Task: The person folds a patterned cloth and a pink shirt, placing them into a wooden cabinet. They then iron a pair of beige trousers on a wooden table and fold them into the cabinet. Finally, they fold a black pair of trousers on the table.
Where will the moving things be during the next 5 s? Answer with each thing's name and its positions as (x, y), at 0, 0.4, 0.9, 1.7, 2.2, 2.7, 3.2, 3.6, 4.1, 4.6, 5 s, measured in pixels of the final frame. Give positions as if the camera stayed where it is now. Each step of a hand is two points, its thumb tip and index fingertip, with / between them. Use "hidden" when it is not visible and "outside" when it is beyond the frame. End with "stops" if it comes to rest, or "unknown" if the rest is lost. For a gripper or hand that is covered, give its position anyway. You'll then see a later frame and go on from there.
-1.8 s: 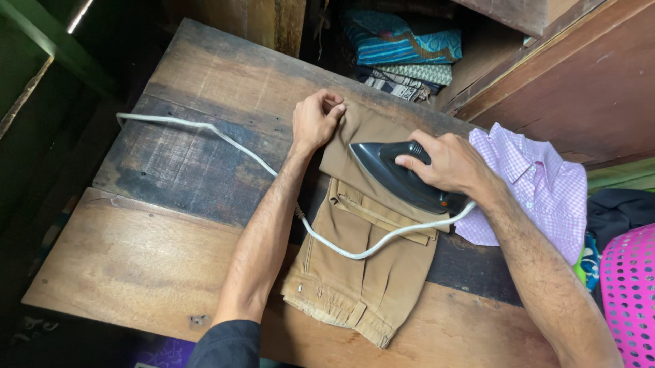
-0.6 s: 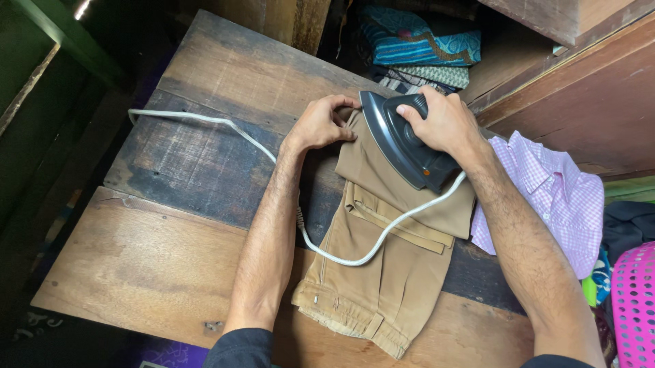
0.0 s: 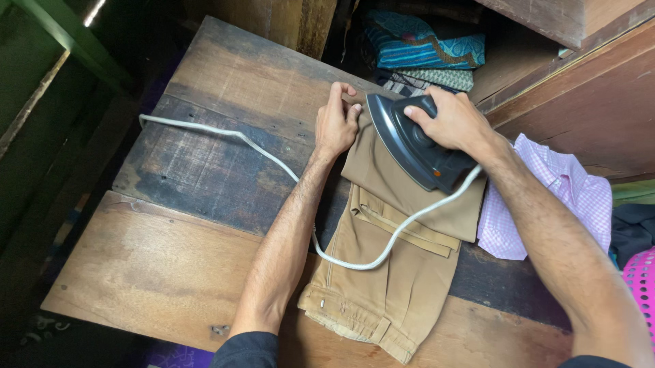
black clothes iron with white cord: (418, 141) (427, 163) (409, 138) (416, 169) (410, 187) (436, 186) (475, 194) (472, 189) (472, 183) (483, 223) (495, 252)
left hand: (359, 105)/(351, 91) (358, 102)/(351, 88) (361, 106)/(355, 91) (357, 114)/(361, 111) (357, 116)/(361, 112) (355, 115)/(361, 112) (352, 119)/(354, 113) (424, 178)/(416, 141) (425, 188)/(419, 146) (413, 175)/(411, 152) (420, 234)/(421, 186)
right hand: (406, 110)/(421, 100) (416, 136)/(431, 128) (394, 103)/(413, 88) (407, 146)/(421, 144) (398, 176)/(414, 173) (425, 165)/(440, 160) (474, 163)/(501, 158) (470, 159)/(492, 154) (469, 155)/(489, 150) (477, 198)/(488, 196) (490, 227)/(499, 223)

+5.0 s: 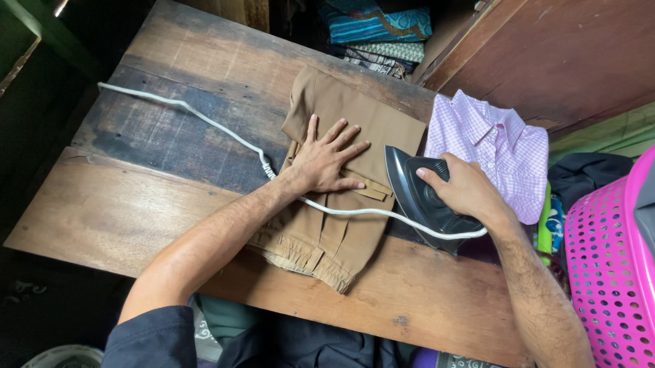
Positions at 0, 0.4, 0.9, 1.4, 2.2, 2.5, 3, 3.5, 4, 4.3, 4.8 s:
black clothes iron with white cord: (430, 197) (432, 192) (424, 195) (424, 202) (432, 186) (426, 173) (370, 118) (363, 82) (363, 83) (382, 110) (373, 141)
beige trousers: (343, 179) (333, 142) (330, 133) (328, 134) (334, 97) (335, 101) (317, 100) (317, 100) (319, 98) (323, 108) (330, 115)
left hand: (362, 187)/(365, 142) (356, 139)/(347, 101) (342, 205)/(342, 159) (325, 208)/(340, 186) (336, 52)/(348, 27) (351, 91)/(351, 73) (334, 82)/(336, 63) (331, 84)/(328, 74) (330, 75)/(324, 64) (336, 92)/(320, 82) (319, 113)/(321, 91)
right hand: (420, 171)/(435, 171) (422, 167)/(436, 169) (414, 171)/(430, 173) (422, 181)/(435, 160) (430, 165)/(438, 145) (425, 154)/(432, 133) (364, 88)/(374, 70) (354, 45)/(366, 31) (354, 48)/(365, 30) (369, 73)/(380, 62) (366, 106)/(371, 99)

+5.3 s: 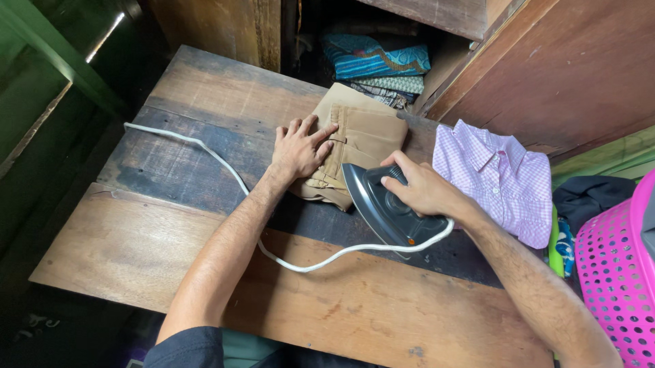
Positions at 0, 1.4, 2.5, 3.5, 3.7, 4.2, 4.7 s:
black clothes iron with white cord: (391, 206) (423, 174) (416, 190) (271, 61) (254, 58) (252, 67) (237, 63)
beige trousers: (350, 143) (346, 148) (317, 125) (125, 116) (119, 118) (115, 127) (119, 149)
left hand: (330, 145)/(335, 126) (341, 122)/(322, 111) (321, 111)/(316, 89) (119, 92)/(101, 74) (121, 108)/(105, 91) (125, 119)/(107, 105) (131, 144)/(128, 118)
right hand: (384, 182)/(386, 168) (423, 143)/(427, 133) (412, 162)/(415, 147) (239, 112)/(235, 90) (225, 107)/(216, 88) (228, 117)/(212, 105) (233, 129)/(225, 107)

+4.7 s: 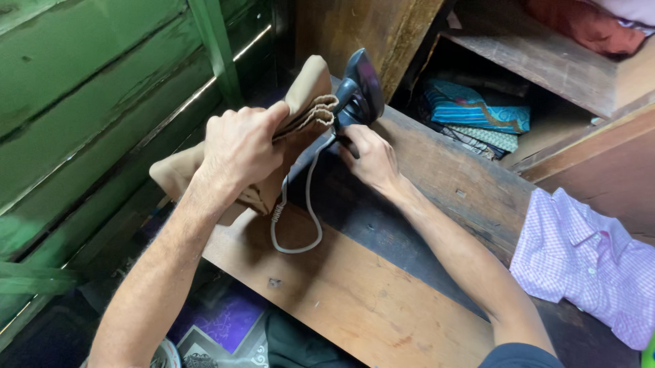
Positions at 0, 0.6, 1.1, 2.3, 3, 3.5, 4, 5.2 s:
black clothes iron with white cord: (358, 94) (326, 108) stops
beige trousers: (266, 143) (367, 223) (470, 219) (538, 36) (535, 27) (536, 25) (529, 26) (495, 67)
pink checked shirt: (587, 257) (587, 257) (587, 257) (587, 257) (587, 257) (587, 257) (587, 257) (566, 270)
left hand: (275, 142)/(281, 121) (388, 209)/(411, 198) (422, 209)/(431, 180) (495, 69)/(514, 45) (503, 60)/(511, 33) (501, 56)/(509, 31) (485, 76)/(503, 39) (513, 242)/(491, 214)
right hand: (341, 148)/(342, 128) (417, 223)/(411, 186) (493, 219)/(495, 207) (541, 94)/(556, 62) (526, 67)/(549, 51) (527, 66)/(550, 50) (523, 81)/(544, 59) (580, 264)/(598, 237)

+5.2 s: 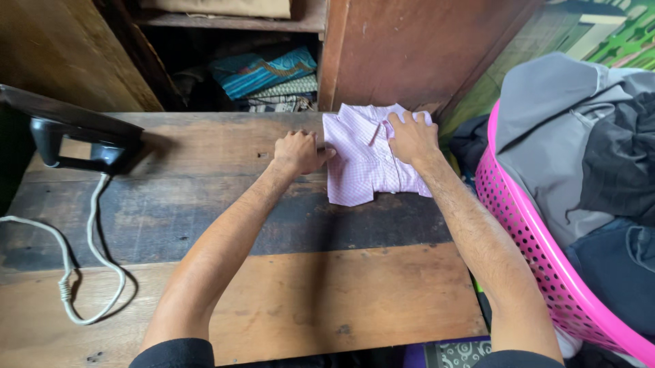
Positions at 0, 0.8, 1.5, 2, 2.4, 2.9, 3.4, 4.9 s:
pink checked shirt: (377, 155) (379, 158) (372, 157) (337, 146) (285, 121) (237, 38) outside outside
left hand: (334, 155)/(313, 140) (341, 161)/(321, 150) (334, 146)/(325, 137) (294, 137)/(286, 126) (239, 113)/(227, 103) (183, 28)/(165, 17) outside outside
right hand: (391, 143)/(393, 115) (406, 159)/(436, 151) (412, 155)/(413, 147) (379, 142)/(381, 133) (335, 115)/(338, 103) (298, 32)/(302, 19) outside outside

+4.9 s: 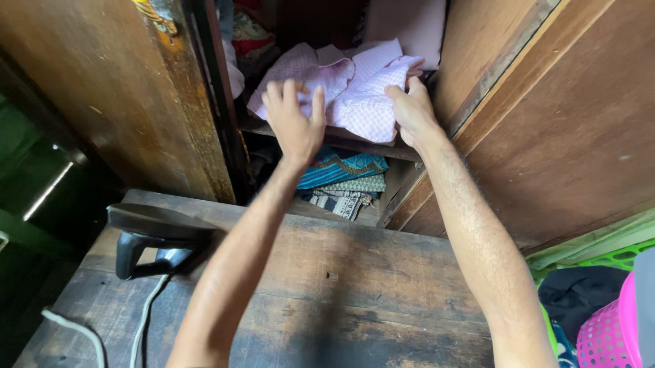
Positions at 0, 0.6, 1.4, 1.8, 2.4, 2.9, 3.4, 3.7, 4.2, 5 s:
pink checked shirt: (343, 92) (356, 124) (409, 282) (415, 306) (426, 310) stops
black trousers: outside outside outside outside outside outside outside hidden hidden (535, 302)
left hand: (322, 92)/(305, 97) (236, 117)/(292, 97) (355, 256)/(341, 213) (370, 273)/(343, 229) outside/(634, 349) outside outside outside outside (501, 339)/(433, 207)
right hand: (387, 87)/(391, 76) (418, 115)/(418, 93) (463, 281)/(452, 258) (483, 309)/(482, 294) outside outside outside outside outside unknown

